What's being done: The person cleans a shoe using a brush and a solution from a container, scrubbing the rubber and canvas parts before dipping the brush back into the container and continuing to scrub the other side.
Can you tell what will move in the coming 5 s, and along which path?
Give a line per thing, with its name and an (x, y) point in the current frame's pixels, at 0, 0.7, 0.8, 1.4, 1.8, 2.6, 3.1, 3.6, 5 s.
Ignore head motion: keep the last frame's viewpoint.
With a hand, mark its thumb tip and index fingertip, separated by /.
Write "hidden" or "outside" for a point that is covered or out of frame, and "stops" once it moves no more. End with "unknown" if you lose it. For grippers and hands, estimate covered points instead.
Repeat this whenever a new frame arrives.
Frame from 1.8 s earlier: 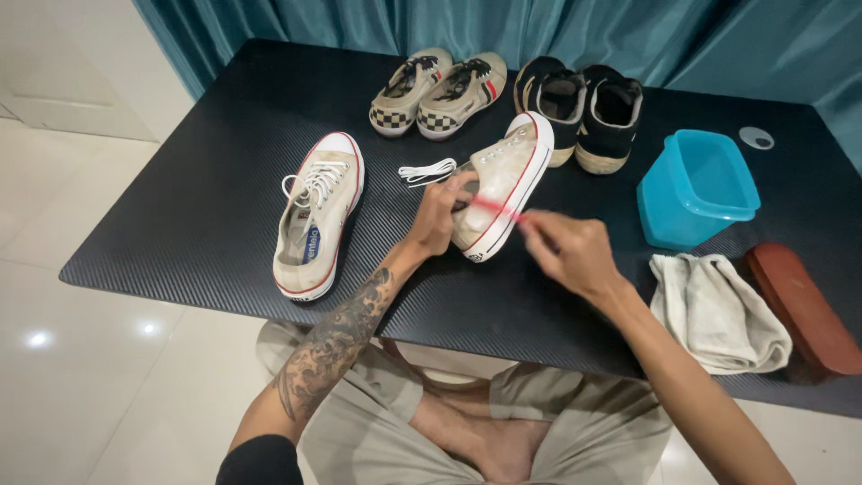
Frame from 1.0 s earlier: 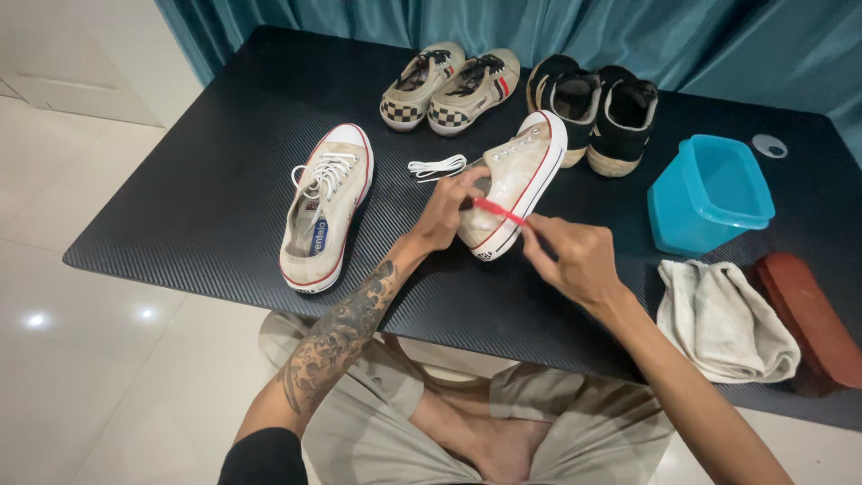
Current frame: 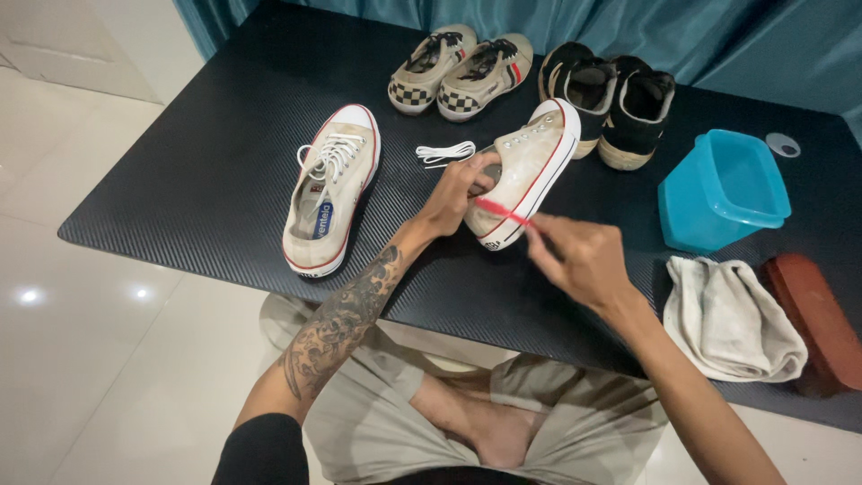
red toothbrush: (517, 218) (520, 217) (511, 227) (520, 233) (536, 215) (524, 232) (520, 231) (517, 223) (513, 217)
right hand: (526, 232)/(528, 223) (533, 232)/(533, 224) (523, 239)/(527, 231) (537, 237)/(540, 228) (551, 224)/(557, 215) (539, 237)/(546, 235) (532, 234)/(540, 230) (535, 221)/(534, 214) (530, 216)/(532, 209)

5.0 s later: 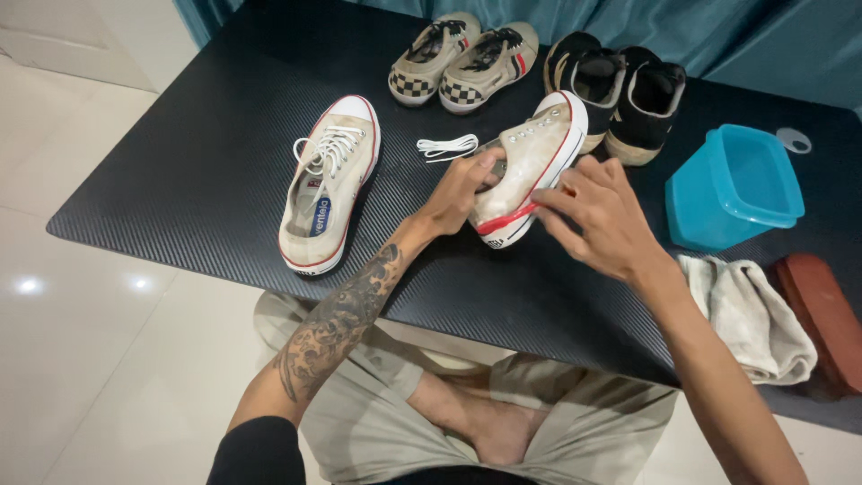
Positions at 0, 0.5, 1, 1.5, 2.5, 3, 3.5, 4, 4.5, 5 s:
red toothbrush: (517, 214) (518, 211) (524, 200) (528, 190) (533, 184) (514, 203) (511, 197) (522, 192) (535, 193) (530, 213)
left hand: (493, 160)/(525, 153) (494, 161)/(523, 156) (492, 162)/(522, 153) (490, 164)/(521, 160) (475, 222)/(475, 200) stops
right hand: (535, 213)/(537, 206) (534, 211)/(536, 203) (542, 200)/(543, 195) (545, 194)/(548, 189) (550, 186)/(548, 180) (525, 203)/(526, 196) (523, 201)/(528, 195) (542, 193)/(541, 185) (552, 199)/(551, 194) (550, 218)/(543, 209)

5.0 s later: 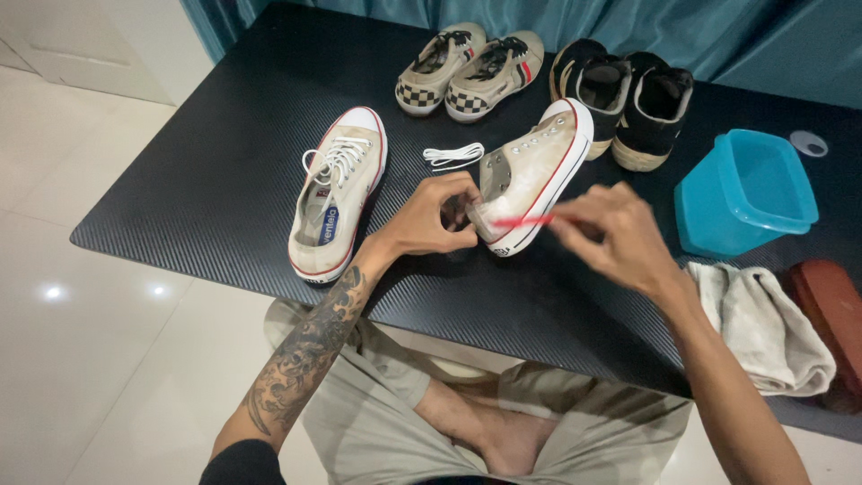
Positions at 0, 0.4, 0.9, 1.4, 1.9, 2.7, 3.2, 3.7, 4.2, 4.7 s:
red toothbrush: (535, 221) (554, 202) (557, 198) (552, 202) (798, 144) (749, 197) (780, 206) (786, 191) (561, 185) (541, 214)
right hand: (554, 226)/(548, 217) (571, 212)/(564, 205) (575, 209)/(570, 200) (564, 215)/(561, 208) (826, 166)/(830, 200) (745, 197)/(784, 202) (802, 210)/(824, 252) (817, 208)/(828, 242) (573, 205)/(573, 204) (561, 230)/(552, 226)

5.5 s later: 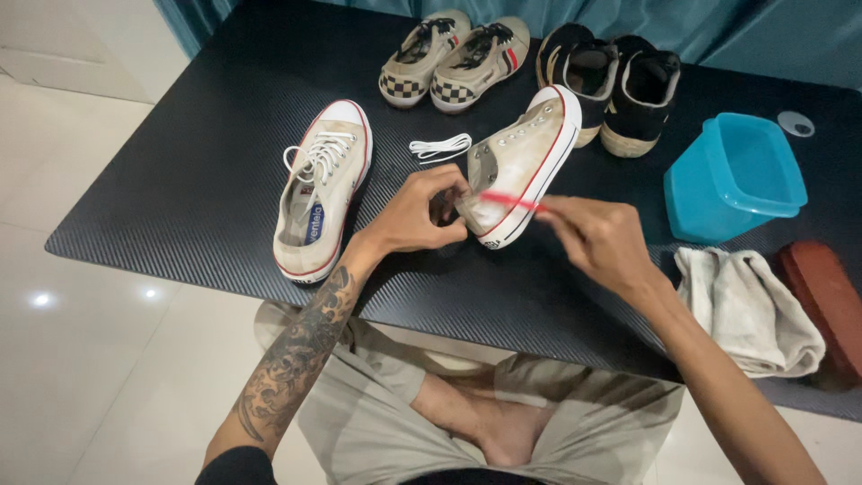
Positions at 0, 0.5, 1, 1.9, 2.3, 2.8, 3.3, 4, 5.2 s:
red toothbrush: (523, 203) (516, 202) (504, 207) (506, 206) (519, 202) (526, 200) (521, 221) (523, 226) (524, 210)
right hand: (542, 214)/(535, 203) (538, 216)/(533, 205) (528, 219)/(522, 214) (529, 219)/(522, 212) (538, 215)/(533, 206) (543, 216)/(540, 203) (547, 224)/(547, 222) (549, 220)/(549, 222) (551, 201)/(550, 191)

